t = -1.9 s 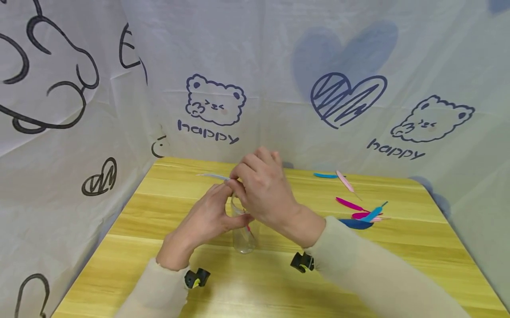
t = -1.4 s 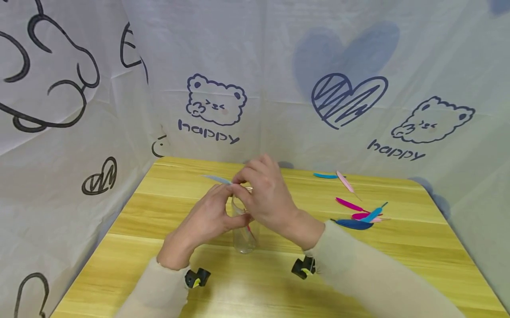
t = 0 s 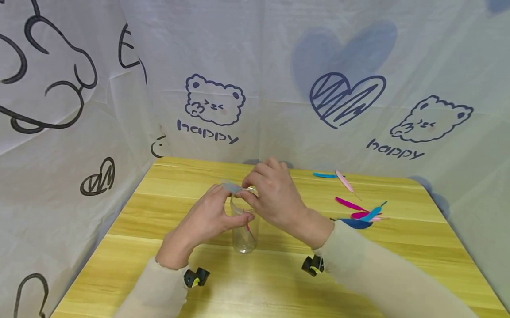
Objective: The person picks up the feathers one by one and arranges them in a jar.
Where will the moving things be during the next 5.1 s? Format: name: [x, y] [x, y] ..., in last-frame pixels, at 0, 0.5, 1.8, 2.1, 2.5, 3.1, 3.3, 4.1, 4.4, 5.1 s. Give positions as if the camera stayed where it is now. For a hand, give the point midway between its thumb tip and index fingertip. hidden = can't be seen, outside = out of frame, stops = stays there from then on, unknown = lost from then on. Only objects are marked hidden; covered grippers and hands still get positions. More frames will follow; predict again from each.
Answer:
pale blue feather: [232, 188] [248, 231] stops
dark blue feather: [355, 223] [355, 223] [355, 223] [355, 223] [347, 219] [353, 219] [336, 215] [324, 217] [327, 218] [334, 215]
right hand: [241, 189] [243, 188] [329, 196] [337, 208] [334, 221] [314, 223] [302, 225] [286, 235] [303, 245] [329, 225]

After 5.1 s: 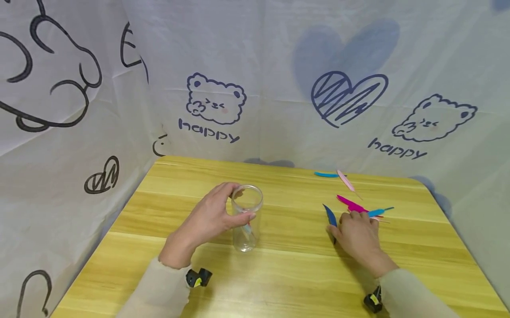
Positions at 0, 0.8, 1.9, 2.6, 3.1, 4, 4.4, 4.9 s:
dark blue feather: [331, 216] [318, 221] [322, 222] [321, 217] [312, 202] [290, 177] [281, 173] [254, 168]
right hand: [329, 224] [321, 222] [328, 218] [329, 217] [323, 202] [301, 181] [294, 178] [269, 172]

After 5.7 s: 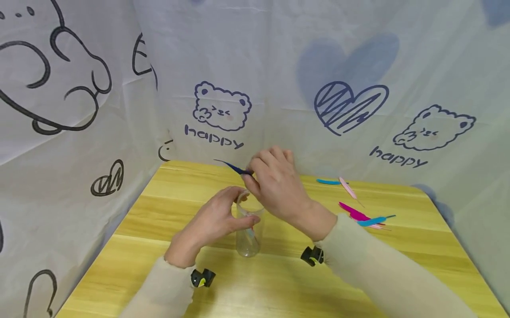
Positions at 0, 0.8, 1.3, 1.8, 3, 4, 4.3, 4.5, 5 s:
dark blue feather: [234, 168] [236, 175] [237, 187] [254, 233] stops
right hand: [248, 172] [243, 184] [248, 189] [249, 192] [303, 195] [334, 216] [350, 219] [358, 222] [361, 222]

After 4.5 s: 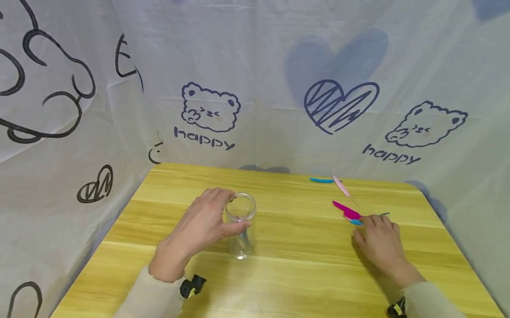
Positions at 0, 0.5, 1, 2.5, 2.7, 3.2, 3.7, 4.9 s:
magenta feather: [343, 208] [343, 208] [343, 208] [361, 212] [362, 214] [335, 202] [342, 208] [334, 208]
second magenta feather: [351, 215] [351, 215] [351, 215] [326, 227] stops
turquoise feather: [356, 222] [360, 221] [363, 219] [333, 235] stops
pale pink feather: [368, 226] [368, 226] [368, 226] [339, 241] stops
right hand: [351, 222] [354, 221] [327, 231] [340, 225] [346, 224] [325, 208] [347, 203] [341, 211]

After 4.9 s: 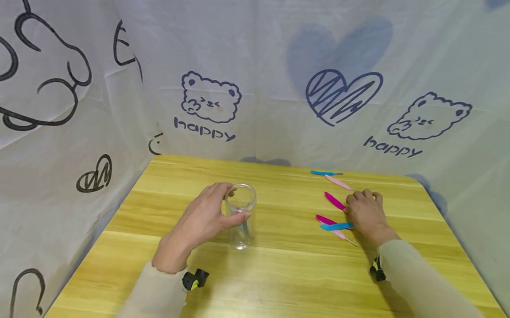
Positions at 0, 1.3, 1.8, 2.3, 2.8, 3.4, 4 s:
magenta feather: [335, 201] [329, 204] [329, 204] [330, 207] [331, 204] [320, 192] [302, 189]
right hand: [341, 204] [333, 208] [332, 208] [334, 207] [334, 203] [322, 192] [306, 189]

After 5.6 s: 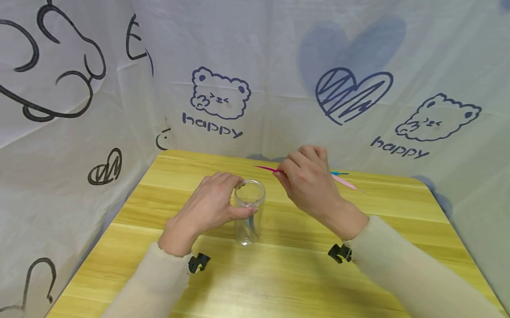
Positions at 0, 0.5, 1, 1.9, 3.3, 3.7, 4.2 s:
magenta feather: [269, 169] [244, 158] [233, 162] [256, 222] stops
right hand: [276, 169] [254, 163] [240, 170] [242, 180] [324, 182] [340, 187] [338, 188]

